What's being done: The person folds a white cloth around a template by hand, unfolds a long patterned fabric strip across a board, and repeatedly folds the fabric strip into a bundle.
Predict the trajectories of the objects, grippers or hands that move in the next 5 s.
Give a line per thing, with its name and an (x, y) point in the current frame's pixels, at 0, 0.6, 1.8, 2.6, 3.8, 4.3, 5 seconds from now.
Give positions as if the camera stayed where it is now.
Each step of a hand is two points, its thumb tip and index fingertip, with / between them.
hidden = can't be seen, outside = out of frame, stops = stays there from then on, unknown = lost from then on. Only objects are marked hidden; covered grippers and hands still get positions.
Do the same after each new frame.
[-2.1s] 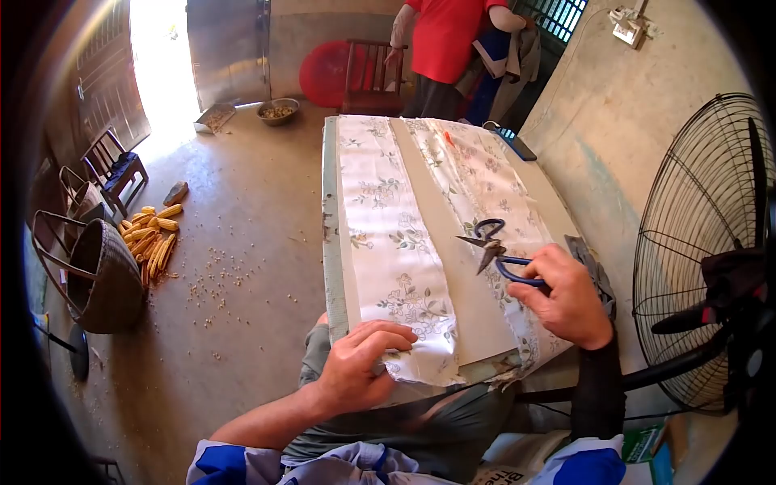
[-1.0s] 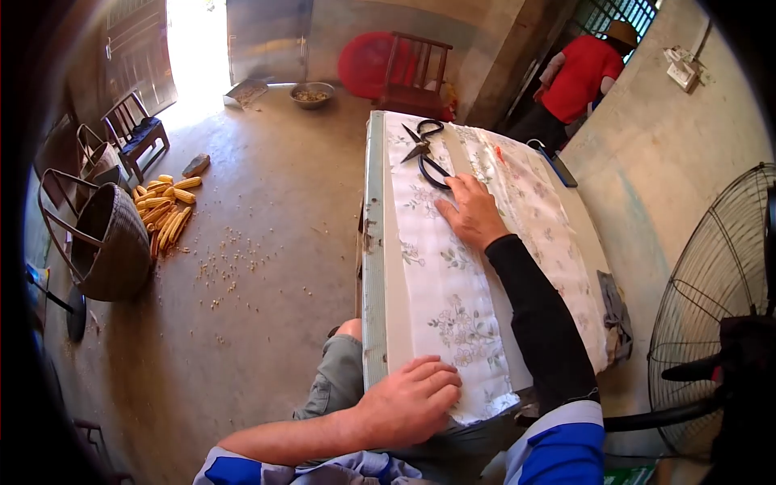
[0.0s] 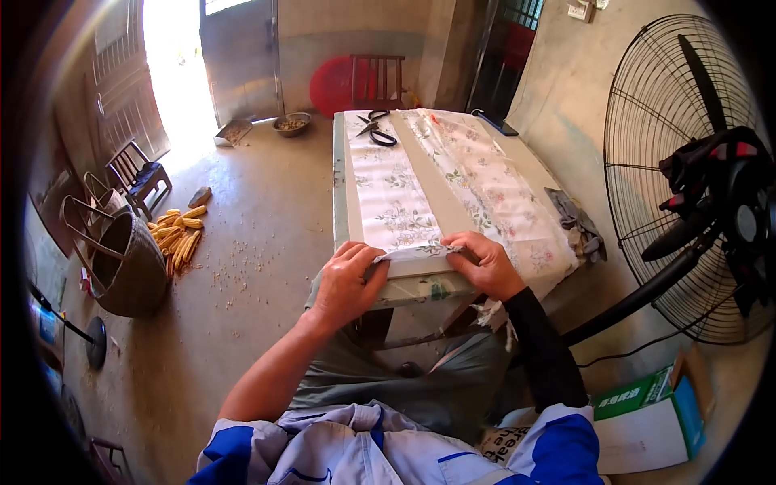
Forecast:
left hand: (382, 264)/(380, 256) (376, 258)/(367, 229) (378, 261)/(377, 257) (445, 300)/(423, 246) (387, 315)/(383, 259) (380, 311)/(376, 263) (429, 411)/(440, 366)
right hand: (447, 259)/(447, 247) (439, 241)/(450, 221) (389, 308)/(412, 253) (429, 293)/(438, 252) (420, 313)/(430, 257) (414, 303)/(401, 254) (437, 295)/(437, 253)

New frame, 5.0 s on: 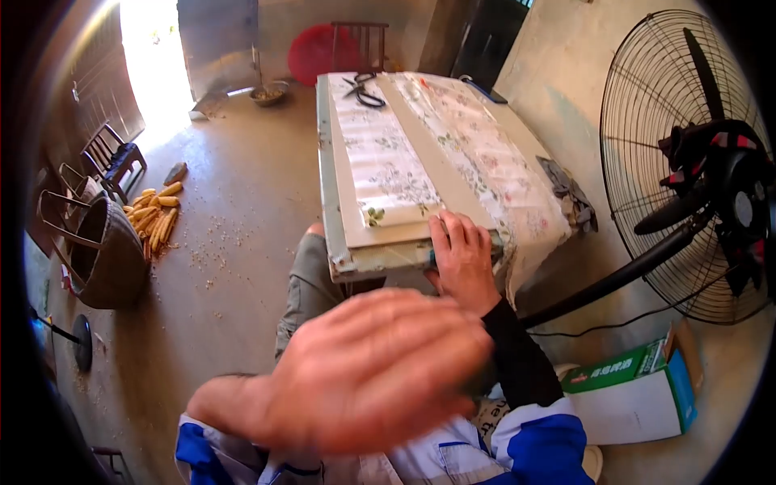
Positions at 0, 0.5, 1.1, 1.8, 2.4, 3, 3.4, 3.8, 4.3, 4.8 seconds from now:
left hand: (461, 393)/(477, 342) (547, 407)/(574, 383) (398, 237)/(398, 222) (394, 227)/(395, 211) (393, 226)/(394, 213) (383, 223)/(386, 218) (371, 232)/(374, 220) (356, 213)/(352, 195) (357, 212)/(343, 177) (355, 210)/(337, 172)
right hand: (434, 262)/(435, 217) (427, 266)/(432, 218) (445, 256)/(438, 219) (440, 215)/(441, 207) (440, 213)/(439, 205) (437, 215)/(432, 201) (443, 220)/(440, 210) (434, 201)/(439, 181) (429, 193)/(436, 174) (423, 191)/(435, 176)

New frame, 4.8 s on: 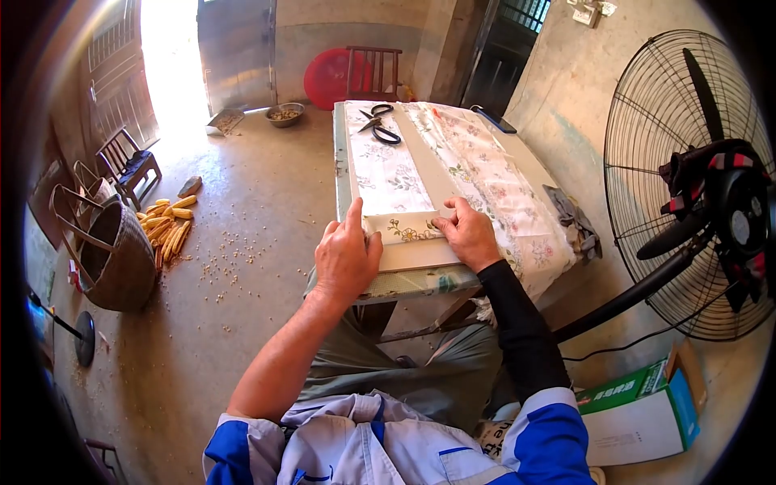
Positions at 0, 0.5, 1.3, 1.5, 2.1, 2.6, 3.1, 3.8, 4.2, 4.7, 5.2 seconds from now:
left hand: (370, 237)/(354, 200) (374, 234)/(359, 205) (438, 264)/(420, 218) (441, 273)/(413, 223) (438, 277)/(415, 224) (401, 298)/(387, 230) (390, 303)/(379, 233) (399, 293)/(384, 238) (398, 261)/(383, 230) (383, 230)/(383, 224) (379, 258)/(379, 251)
right hand: (434, 220)/(446, 206) (434, 222)/(447, 211) (439, 223)/(447, 213) (439, 222)/(446, 214) (434, 235)/(443, 211) (416, 272)/(432, 222) (375, 298)/(388, 235) (396, 256)/(407, 216) (420, 241)/(420, 222) (421, 229)/(420, 214) (436, 247)/(430, 239)

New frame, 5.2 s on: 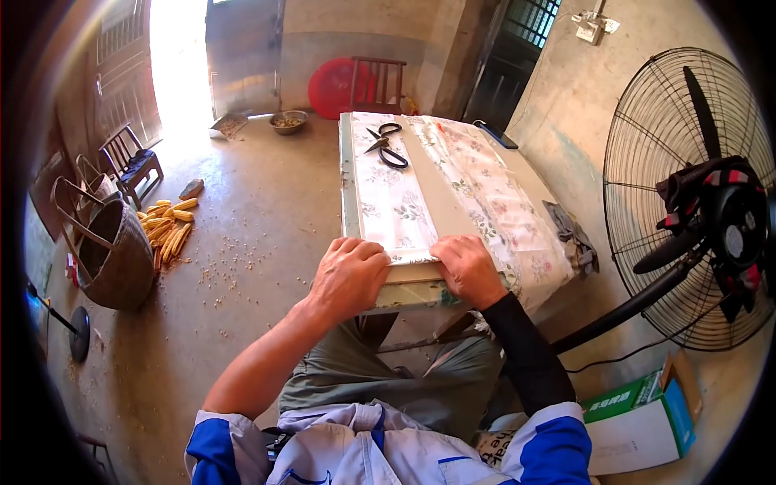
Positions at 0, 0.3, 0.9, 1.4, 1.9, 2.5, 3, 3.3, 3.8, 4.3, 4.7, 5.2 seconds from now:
left hand: (385, 270)/(385, 263) (378, 265)/(378, 245) (370, 246)/(356, 219) (372, 244)/(363, 219) (372, 247)/(369, 243) (371, 246)/(368, 243) (460, 274)/(447, 243) (438, 263)/(409, 224) (408, 295)/(380, 230) (406, 296)/(381, 229) unknown
right hand: (440, 260)/(434, 253) (446, 254)/(444, 241) (439, 239)/(447, 220) (436, 241)/(447, 224) (423, 248)/(430, 228) (399, 270)/(419, 227) (416, 272)/(411, 230) (415, 271)/(417, 229) (400, 269)/(420, 226) (398, 302)/(420, 245) (410, 299)/(435, 246) (409, 297)/(432, 245)

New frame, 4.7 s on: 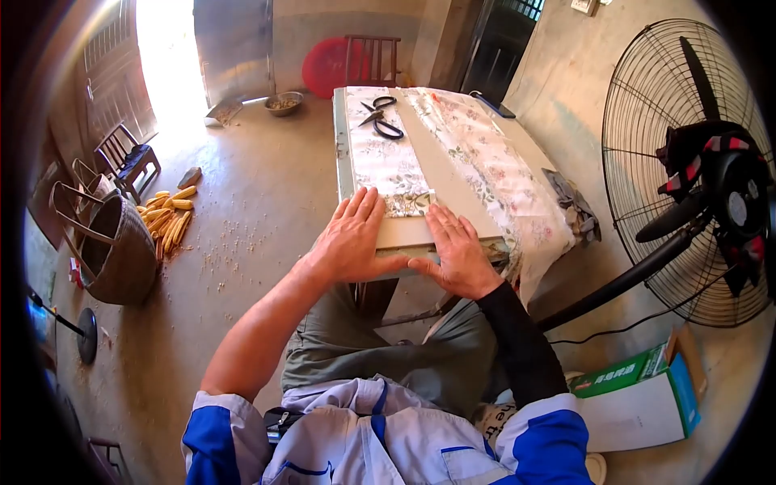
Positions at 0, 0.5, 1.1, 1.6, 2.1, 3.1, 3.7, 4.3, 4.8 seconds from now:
white floral fabric strip: (384, 158) (390, 165) (396, 169) (393, 160) (386, 158) (399, 149) (388, 148) (382, 143) (383, 139)
right hand: (408, 264)/(431, 211) (407, 263)/(428, 210) (405, 261)/(428, 211) (411, 268)/(432, 215) (419, 261)/(430, 226) (425, 259)/(433, 223) (430, 265)/(433, 225) (440, 227)/(431, 198) (433, 205)/(430, 193)

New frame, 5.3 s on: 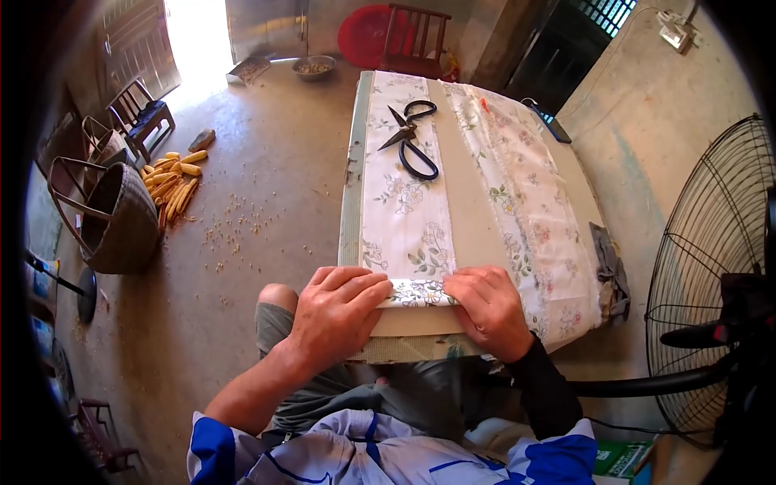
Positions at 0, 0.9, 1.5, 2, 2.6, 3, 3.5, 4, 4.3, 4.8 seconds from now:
left hand: (376, 303)/(387, 285) (367, 279)/(359, 242) (368, 277)/(365, 248) (370, 277)/(369, 269) (380, 280)/(374, 260) (456, 340)/(437, 251) (410, 348)/(389, 260) stops
right hand: (457, 300)/(450, 287) (450, 274)/(468, 239) (446, 272)/(469, 236) (367, 333)/(388, 261) (403, 330)/(434, 254) (414, 318)/(432, 253) (401, 336)/(429, 257) (404, 367)/(434, 287) (409, 351)/(447, 277) (405, 317)/(433, 254)

